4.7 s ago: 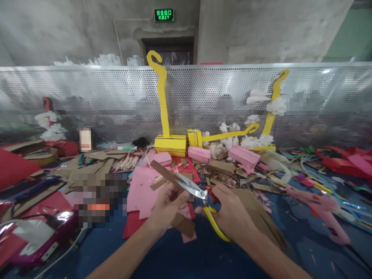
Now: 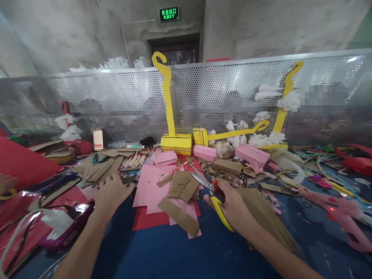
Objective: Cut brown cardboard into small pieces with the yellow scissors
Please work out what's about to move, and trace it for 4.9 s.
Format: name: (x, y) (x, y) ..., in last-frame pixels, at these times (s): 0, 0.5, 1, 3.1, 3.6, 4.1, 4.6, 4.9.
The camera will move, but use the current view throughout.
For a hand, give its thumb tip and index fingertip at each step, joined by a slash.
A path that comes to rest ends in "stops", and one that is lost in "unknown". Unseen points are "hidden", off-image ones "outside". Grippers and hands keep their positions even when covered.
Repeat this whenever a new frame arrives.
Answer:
yellow-handled scissors: (214, 195) (217, 193) (220, 190) (240, 183) (239, 183) (238, 182) (224, 183) (216, 192)
brown cardboard strip: (190, 188) (190, 188) (190, 188) (218, 191) (216, 192) (216, 191) (198, 193) (184, 177)
left hand: (133, 181)/(119, 173) (133, 181)/(118, 173) (195, 192)/(194, 181) unknown
right hand: (208, 195)/(217, 196) (210, 189)/(217, 191) (211, 187)/(218, 191) (222, 183)/(228, 187) (221, 184)/(227, 188) (221, 182)/(225, 186) (210, 188)/(214, 189) (209, 204)/(214, 190)

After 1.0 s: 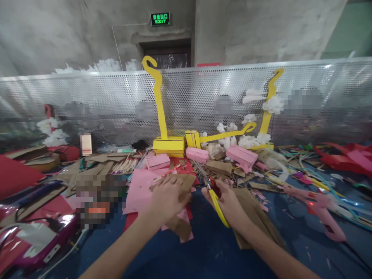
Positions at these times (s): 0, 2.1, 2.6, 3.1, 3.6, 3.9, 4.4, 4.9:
yellow-handled scissors: (211, 191) (229, 184) (228, 185) (227, 184) (214, 185) (207, 194) (200, 200) (197, 203)
brown cardboard strip: (187, 184) (206, 193) (203, 195) (204, 194) (186, 196) (173, 181) (176, 182) (177, 183)
right hand: (203, 190)/(210, 193) (212, 185)/(218, 189) (211, 186)/(217, 190) (211, 185)/(215, 188) (201, 191)/(205, 192) (200, 206)/(205, 192) (196, 210)/(200, 199) (193, 218)/(197, 207)

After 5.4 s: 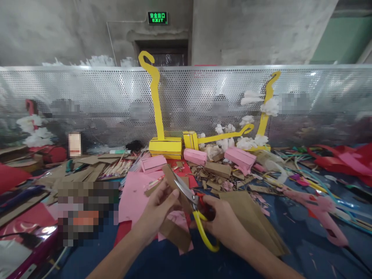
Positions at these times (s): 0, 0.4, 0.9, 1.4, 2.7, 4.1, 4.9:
brown cardboard strip: (177, 189) (176, 189) (178, 193) (179, 194) (180, 197) (181, 204) (180, 203)
left hand: (178, 190)/(180, 181) (174, 187)/(176, 181) (177, 193)/(180, 183) (177, 191)/(181, 185) (183, 199)/(185, 185) (189, 206)/(191, 200) (189, 203)/(191, 198)
right hand: (191, 224)/(205, 217) (196, 217)/(203, 211) (196, 218)/(203, 212) (198, 215)/(205, 213) (200, 212)/(208, 211) (193, 216)/(209, 213) (196, 215)/(208, 211)

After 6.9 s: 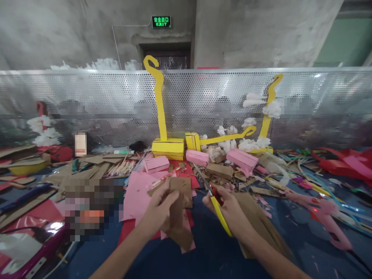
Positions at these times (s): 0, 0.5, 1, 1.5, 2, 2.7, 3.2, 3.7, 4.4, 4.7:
yellow-handled scissors: (212, 196) (212, 195) (211, 197) (212, 195) (208, 204) (205, 208) stops
brown cardboard strip: (176, 205) (170, 204) (170, 196) (170, 187) (167, 174) (165, 177) (164, 178) (166, 180) stops
right hand: (203, 199)/(209, 198) (203, 197)/(208, 195) (201, 200)/(208, 198) (202, 200)/(207, 196) (199, 209)/(206, 207) (199, 214)/(208, 206) (198, 214)/(208, 208) (198, 210)/(213, 213) (197, 216)/(209, 209) (197, 213)/(212, 213)

